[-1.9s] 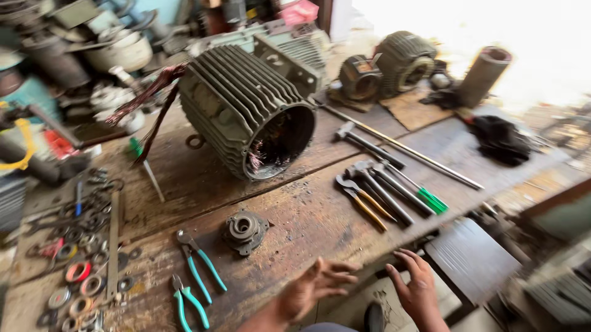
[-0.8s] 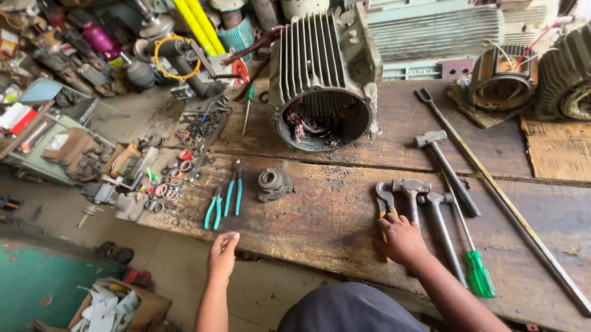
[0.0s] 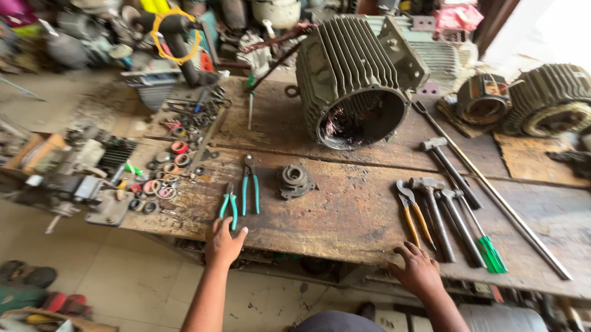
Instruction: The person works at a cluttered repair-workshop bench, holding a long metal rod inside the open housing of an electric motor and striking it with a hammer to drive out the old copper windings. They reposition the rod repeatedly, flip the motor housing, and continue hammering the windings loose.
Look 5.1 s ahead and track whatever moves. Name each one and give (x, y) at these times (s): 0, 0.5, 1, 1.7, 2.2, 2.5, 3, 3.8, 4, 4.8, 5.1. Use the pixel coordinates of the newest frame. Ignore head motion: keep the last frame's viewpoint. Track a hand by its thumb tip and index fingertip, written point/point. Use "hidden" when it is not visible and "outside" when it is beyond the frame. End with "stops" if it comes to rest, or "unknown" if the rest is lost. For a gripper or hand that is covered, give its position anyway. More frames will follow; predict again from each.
long steel rod with forked tip: (480, 181) (480, 181) (482, 180) (474, 181) (416, 217) (387, 206) (370, 172) (357, 168) (356, 162) (337, 160) (359, 163)
left hand: (248, 227)/(230, 213) (259, 241)/(233, 216) (336, 276)/(315, 243) (337, 289)/(315, 253) (344, 284)/(320, 251) (356, 279)/(332, 246) (379, 291)/(358, 260) (348, 284)/(328, 258) (349, 280)/(328, 253) (390, 245)/(390, 230) (394, 237)/(389, 226)
right hand: (385, 265)/(396, 247) (393, 271)/(399, 255) (495, 232)/(519, 217) (506, 247)/(505, 252) (479, 325)/outside (427, 285)/(423, 287) (376, 208)/(374, 208) (361, 204)/(363, 205) (358, 191)/(360, 192) (338, 191)/(345, 190) (351, 193)/(357, 189)

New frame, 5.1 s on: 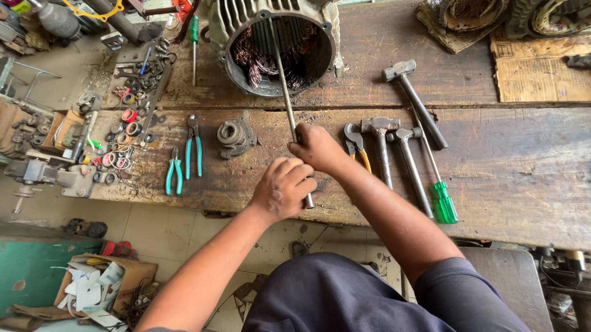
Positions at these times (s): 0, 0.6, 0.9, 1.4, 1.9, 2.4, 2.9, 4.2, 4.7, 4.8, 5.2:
long steel rod with forked tip: (290, 111) (299, 104) (296, 107) (291, 111) (283, 100) (282, 101) (290, 100) (309, 99) (309, 95) (313, 93) (307, 94)
large sledge hammer with dark handle: (383, 148) (383, 148) (383, 148) (385, 157) (389, 155) (388, 209) (378, 193) (377, 267) (357, 259) (363, 249) (360, 229)
left hand: (319, 193)/(312, 182) (348, 190)/(329, 182) (342, 176)/(320, 174) (331, 163)/(308, 168) (320, 138)/(298, 147) (321, 146)/(299, 151) (340, 141)/(322, 146) (350, 140)/(331, 135) (351, 139)/(338, 135) (355, 135)/(340, 134) (349, 138)/(335, 133)
right hand: (291, 146)/(301, 139) (292, 130)/(305, 124) (328, 128)/(338, 112) (380, 176)/(397, 159) (379, 167)/(385, 167) (387, 227)/(382, 227) (332, 208)/(342, 207) (364, 290)/(359, 290) (330, 274)/(332, 248) (340, 268)/(332, 243) (342, 250)/(324, 230)

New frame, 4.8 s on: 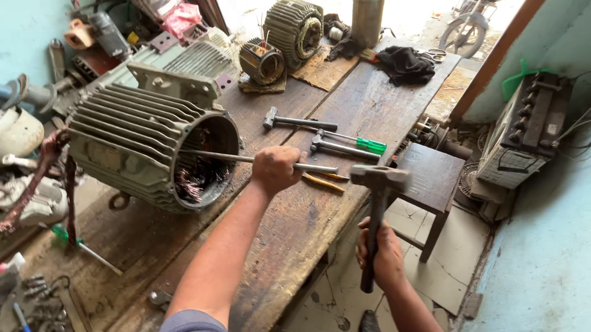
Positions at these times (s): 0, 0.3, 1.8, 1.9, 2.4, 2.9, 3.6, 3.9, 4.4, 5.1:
long steel rod with forked tip: (251, 160) (251, 161) (247, 163) (247, 162) (247, 152) (248, 161) (244, 164) (241, 164) stops
large sledge hammer with dark handle: (377, 208) (363, 202) (374, 214) (436, 225) (276, 248) (359, 210) (370, 215) (430, 222) (350, 213) (380, 224)
left hand: (302, 154)/(292, 164) (302, 157)/(290, 165) (284, 158)/(281, 164) (282, 158)/(279, 163) (278, 138)/(266, 138) (275, 156)/(268, 162) (273, 158)/(267, 164) (273, 155)/(264, 163) (269, 158)/(262, 168) (269, 161)/(262, 169)
right hand: (386, 227)/(362, 227) (373, 219)/(349, 228) (386, 233)/(360, 239) (423, 239)/(400, 241) (297, 256)/(294, 269) (366, 233)/(345, 236) (367, 238)/(351, 242) (407, 246)/(381, 238) (365, 235)/(345, 240) (374, 247)/(355, 243)

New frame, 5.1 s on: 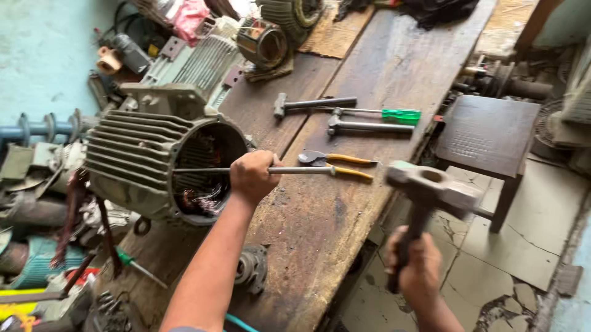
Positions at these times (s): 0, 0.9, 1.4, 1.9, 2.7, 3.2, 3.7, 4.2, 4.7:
large sledge hammer with dark handle: (420, 214) (440, 212) (423, 194) (468, 210) (355, 213) (488, 235) (465, 234) (369, 193) (513, 242)
left hand: (279, 159)/(272, 169) (273, 161)/(268, 171) (274, 162)/(269, 168) (277, 173)/(274, 184) (270, 165)/(261, 176) (264, 161)/(257, 170) (263, 158)/(256, 168) (260, 159)/(254, 171) (260, 150)/(252, 161)
right hand: (415, 243)/(394, 236) (457, 244)/(428, 236) (428, 227)/(409, 236) (444, 233)/(421, 227) (370, 243)/(358, 235) (442, 233)/(406, 234) (419, 241)/(390, 236) (375, 236)/(377, 233) (431, 242)/(418, 238)

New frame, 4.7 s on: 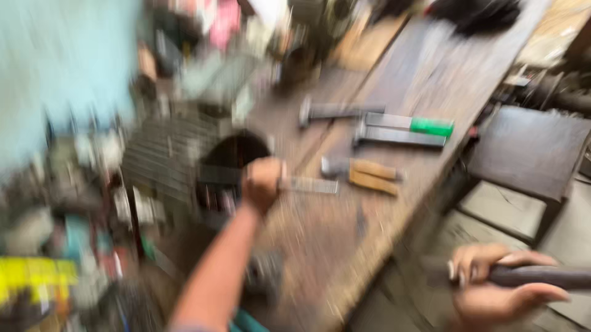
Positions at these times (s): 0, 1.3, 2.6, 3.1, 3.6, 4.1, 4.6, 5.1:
long steel rod with forked tip: (260, 180) (252, 190) (253, 188) (257, 191) (256, 184) (252, 177) (259, 183) (259, 184)
large sledge hammer with dark handle: (554, 277) (445, 239) (407, 231) (508, 309) (382, 223) (404, 237) (535, 261) (352, 239)
left hand: (283, 157)/(274, 168) (277, 178)/(270, 186) (279, 181)/(272, 189) (277, 178)/(271, 188) (278, 173)/(273, 180) (273, 163)/(269, 172) (281, 175)/(274, 182) (281, 172)/(275, 178)
right hand: (458, 266)/(443, 260) (423, 254)/(409, 251) (412, 254)/(399, 252) (443, 278)/(423, 268) (397, 264)/(385, 267) (402, 245)/(385, 246) (460, 277)/(433, 270) (364, 260)/(353, 268)

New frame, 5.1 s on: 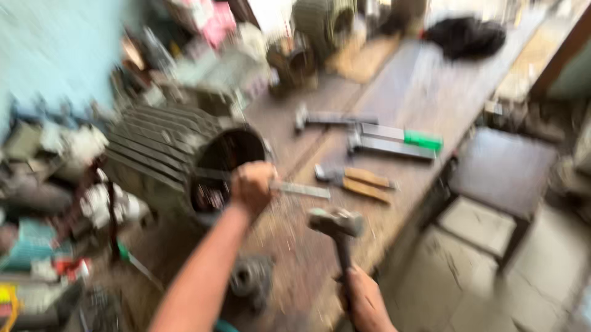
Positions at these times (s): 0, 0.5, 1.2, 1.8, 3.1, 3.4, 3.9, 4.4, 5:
long steel rod with forked tip: (254, 183) (253, 173) (250, 172) (250, 172) (242, 178) (236, 174) (243, 183) (256, 205) (256, 205)
large sledge hammer with dark handle: (342, 244) (387, 256) (388, 215) (368, 210) (478, 238) (413, 225) (392, 237) (414, 228) (372, 214)
left hand: (277, 172)/(270, 178) (275, 165)/(268, 172) (272, 160)/(267, 169) (273, 161)/(267, 170) (265, 168)/(258, 176) (261, 166)/(254, 175) (275, 190)/(270, 196) (282, 195)/(269, 206) (327, 220)/(312, 232)
right hand: (353, 265)/(341, 274) (392, 268)/(382, 266) (393, 247)/(371, 244) (386, 231)/(359, 242) (431, 268)/(404, 264) (398, 257)/(386, 255) (381, 267)/(361, 263) (416, 258)/(403, 263) (395, 233)/(399, 241)

